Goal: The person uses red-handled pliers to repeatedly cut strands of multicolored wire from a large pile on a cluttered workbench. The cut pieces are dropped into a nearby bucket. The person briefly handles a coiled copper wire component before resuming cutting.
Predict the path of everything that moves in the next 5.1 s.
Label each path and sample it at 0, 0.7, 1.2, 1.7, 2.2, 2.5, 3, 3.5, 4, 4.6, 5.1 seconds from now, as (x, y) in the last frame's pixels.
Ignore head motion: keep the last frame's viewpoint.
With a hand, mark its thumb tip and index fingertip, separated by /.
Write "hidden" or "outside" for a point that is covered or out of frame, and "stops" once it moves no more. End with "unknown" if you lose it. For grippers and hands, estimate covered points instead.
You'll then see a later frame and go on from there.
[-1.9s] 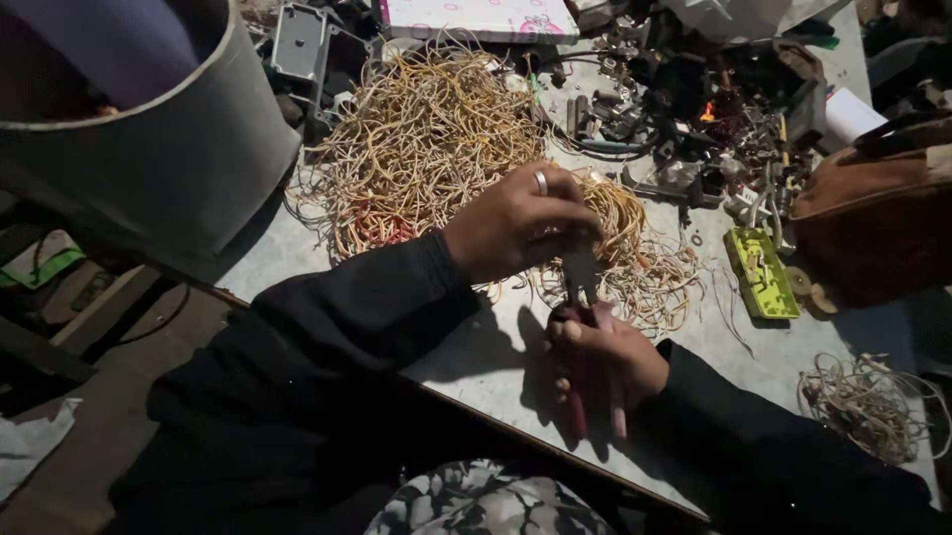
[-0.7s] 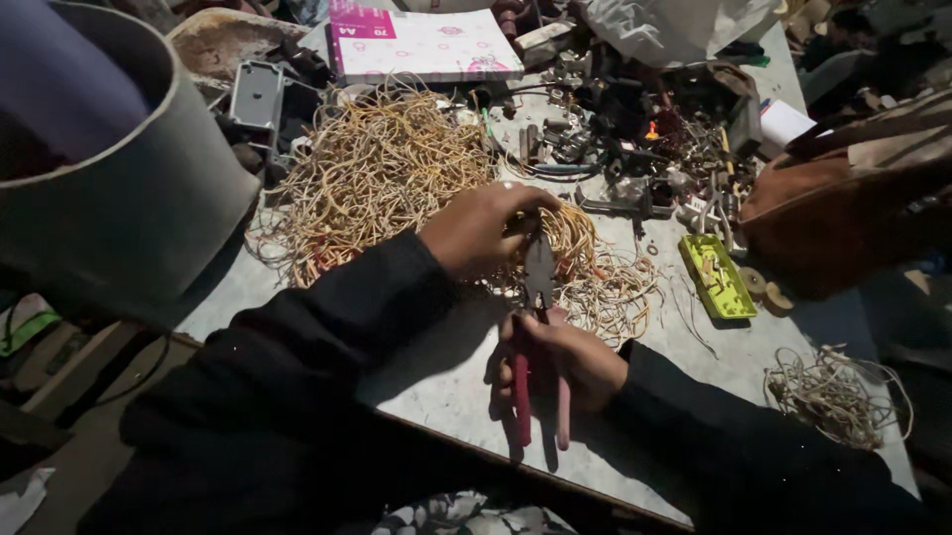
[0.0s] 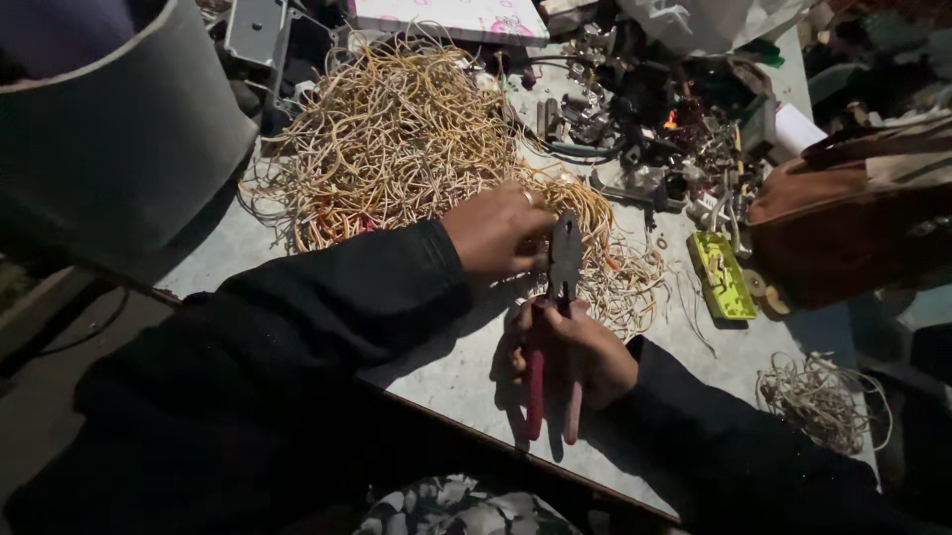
red-handled pliers: (559, 317) (564, 310) (562, 310) (561, 309) (562, 311) (561, 310) (560, 310) (559, 313) (563, 306) (555, 314) (548, 339)
left hand: (537, 260)/(550, 223) (534, 249)/(533, 241) (541, 257)/(545, 240) (541, 251)/(551, 237) (539, 250)/(549, 229) (540, 246)/(551, 225) (536, 249)/(547, 230) (538, 238)/(557, 215) (550, 181)/(551, 179) (535, 175)/(547, 170) (551, 234)/(575, 215)
right hand: (554, 307)/(525, 324) (558, 303)/(530, 321) (554, 304)/(528, 322) (554, 303)/(528, 320) (552, 301)/(530, 322) (552, 301)/(528, 321) (551, 303)/(527, 320) (550, 304)/(526, 321) (557, 295)/(526, 313) (548, 307)/(515, 323) (541, 353)/(510, 362)

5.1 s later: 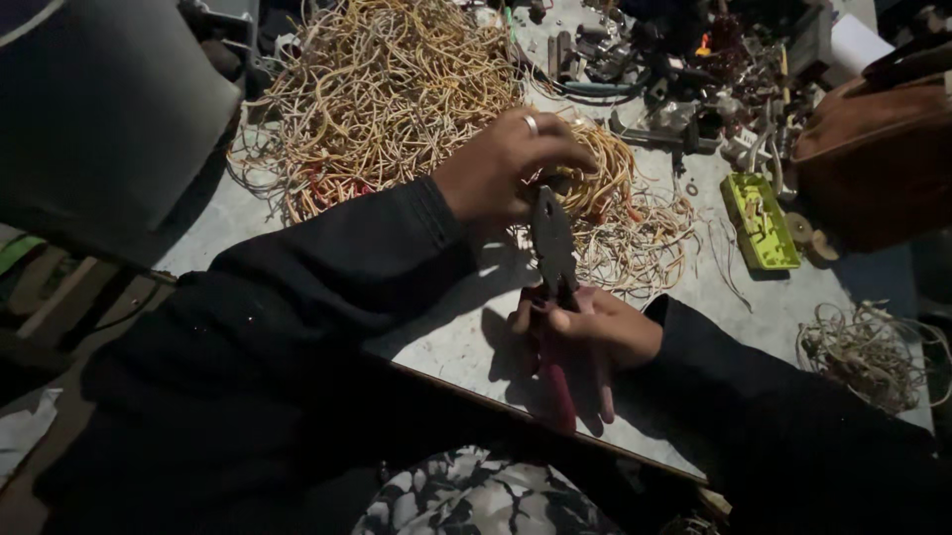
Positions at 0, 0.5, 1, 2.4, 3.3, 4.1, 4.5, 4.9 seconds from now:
red-handled pliers: (564, 302) (563, 306) (562, 302) (572, 301) (567, 300) (575, 285) (580, 260) (567, 262)
coiled yellow wire bundle: (592, 169) (592, 170) (582, 178) (612, 179) (596, 172) (596, 184) (575, 175) (595, 181)
left hand: (567, 186)/(593, 163) (554, 174)/(565, 155) (549, 141)/(541, 113) (596, 222)/(616, 206) (582, 200)/(589, 181) (583, 161)/(591, 147) (581, 134)/(586, 113) (594, 157)/(591, 137)
right hand: (555, 318)/(525, 326) (553, 324)/(524, 335) (554, 322)/(523, 329) (566, 324)/(529, 325) (563, 321)/(527, 325) (580, 282)/(524, 287) (578, 263)/(533, 243) (572, 273)/(534, 269)

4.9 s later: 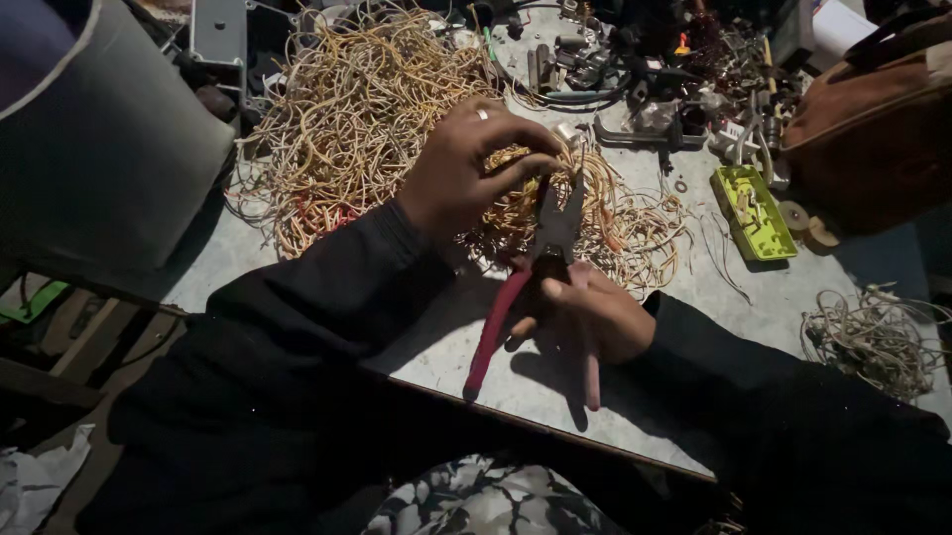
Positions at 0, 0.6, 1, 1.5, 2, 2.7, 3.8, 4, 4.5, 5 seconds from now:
red-handled pliers: (549, 273) (547, 279) (552, 279) (550, 285) (562, 293) (551, 282) (549, 284) (552, 288) (552, 286) (547, 301)
coiled yellow wire bundle: (562, 193) (581, 201) (583, 201) (570, 202) (576, 202) (542, 199) (566, 196) (559, 192) (549, 192) (560, 188)
left hand: (555, 171)/(552, 152) (564, 207)/(558, 185) (565, 217)/(563, 194) (561, 218)/(562, 193) (561, 199)/(559, 178) outside (536, 197)/(551, 191) (528, 168)/(544, 151) (488, 152)/(512, 162) (508, 193)/(531, 190)
right hand: (553, 283)/(520, 283) (546, 284)/(512, 292) (555, 279)/(505, 266) (565, 274)/(511, 285) (541, 292)/(534, 304) (538, 275)/(510, 281) (554, 285)/(510, 284) (549, 283)/(515, 303) (550, 282)/(522, 292) (548, 314)/(517, 313)

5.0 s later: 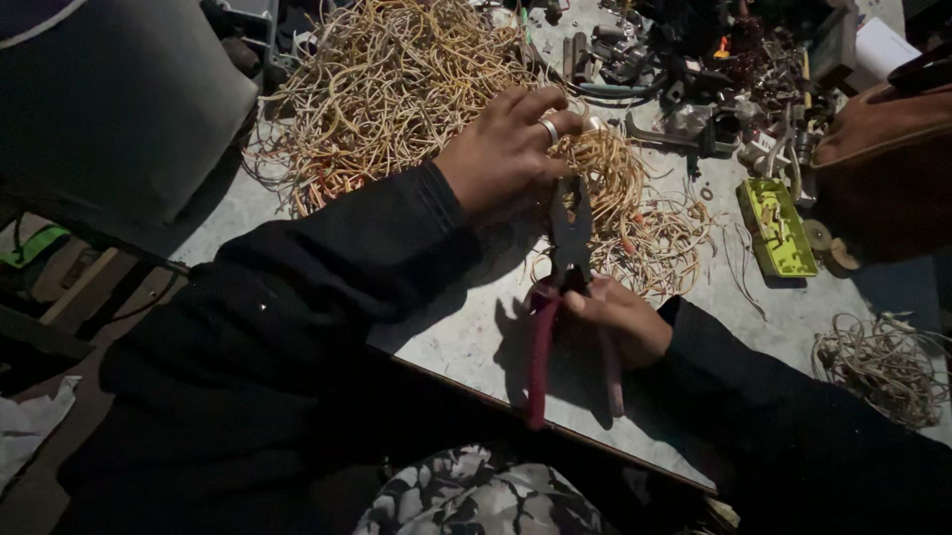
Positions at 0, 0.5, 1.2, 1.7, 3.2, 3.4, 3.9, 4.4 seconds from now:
red-handled pliers: (573, 287) (574, 278) (576, 287) (585, 284) (583, 295) (591, 296) (588, 294) (562, 292)
coiled yellow wire bundle: (598, 172) (600, 183) (616, 189) (629, 205) (618, 231) (617, 230) (583, 224) (583, 224)
left hand: (542, 173)/(567, 172) (568, 157)/(579, 133) (586, 208)/(607, 193) (582, 223)/(602, 210) (585, 232)/(598, 226) (587, 231)/(602, 224) (581, 137)/(599, 128) outside
right hand: (574, 300)/(539, 297) (576, 282)/(535, 286) (583, 275)/(531, 276) (601, 274)/(536, 293) (601, 280)/(529, 282) (601, 279)/(548, 307) (567, 295)/(552, 309) (547, 292)/(524, 295)

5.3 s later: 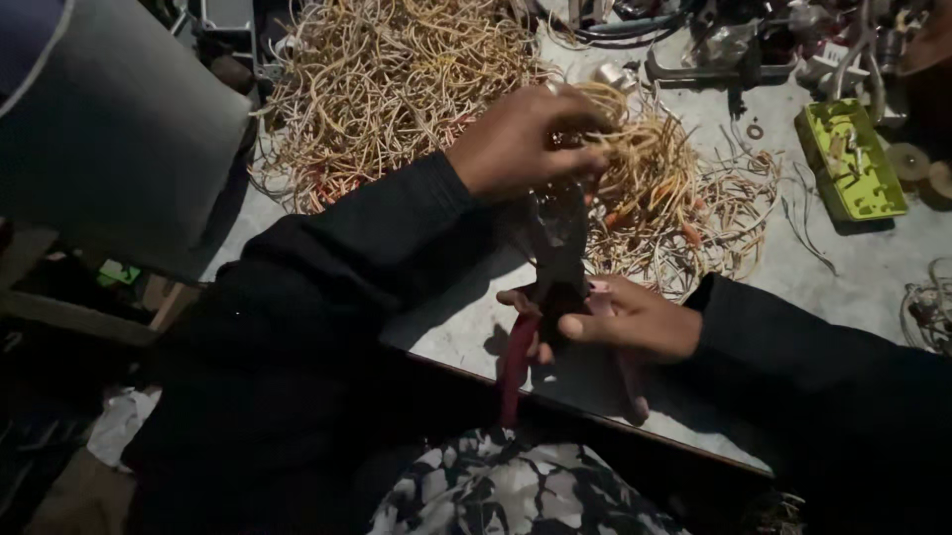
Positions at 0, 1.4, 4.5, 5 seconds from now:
red-handled pliers: (561, 303) (561, 296) (547, 228) (565, 263)
coiled yellow wire bundle: (632, 160) hidden hidden (592, 192)
left hand: (597, 173)/(607, 125) (547, 138)/(568, 104) unknown
right hand: (563, 321)/(515, 309) (522, 265)/(498, 266) (503, 252)/(502, 260) (542, 265)/(535, 276)

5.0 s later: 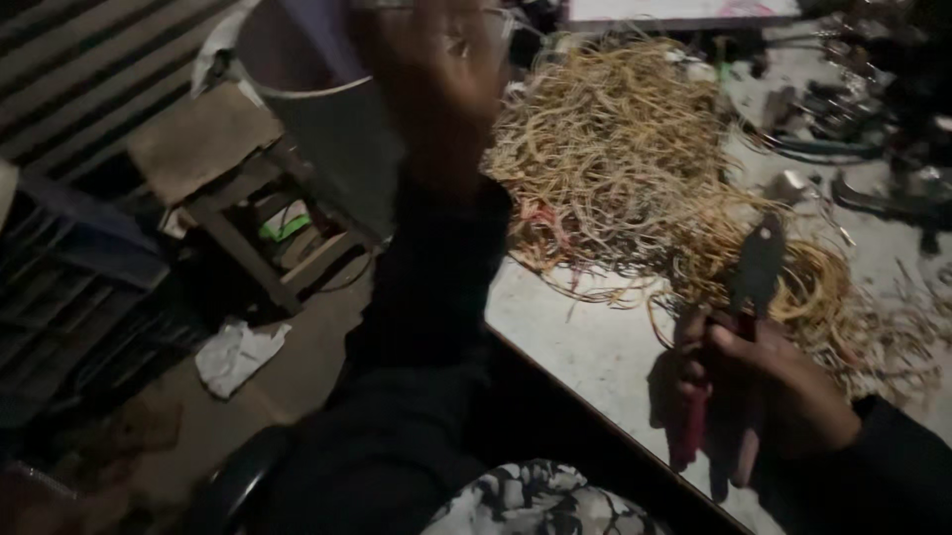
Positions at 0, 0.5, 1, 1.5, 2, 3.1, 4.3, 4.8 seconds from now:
red-handled pliers: (738, 336) (764, 334) (750, 344) (737, 348) (748, 344) (740, 348) (743, 339) (746, 336)
coiled yellow wire bundle: (773, 282) (773, 282) (825, 248) (828, 251) (832, 255) (830, 251) (864, 258) (867, 266)
left hand: (479, 4)/outside (581, 43)/outside (755, 244)/(805, 225) (800, 215)/(808, 181) (796, 200)/(795, 192) (786, 240)/(800, 226) (802, 223)/(820, 209) (778, 272)/(804, 254)
right hand: (714, 327)/(696, 335) (742, 331)/(711, 340) (740, 336)/(679, 331) (733, 339)/(671, 337) (740, 326)/(680, 321) (731, 339)/(671, 329) (750, 335)/(694, 311) (753, 330)/(690, 321)

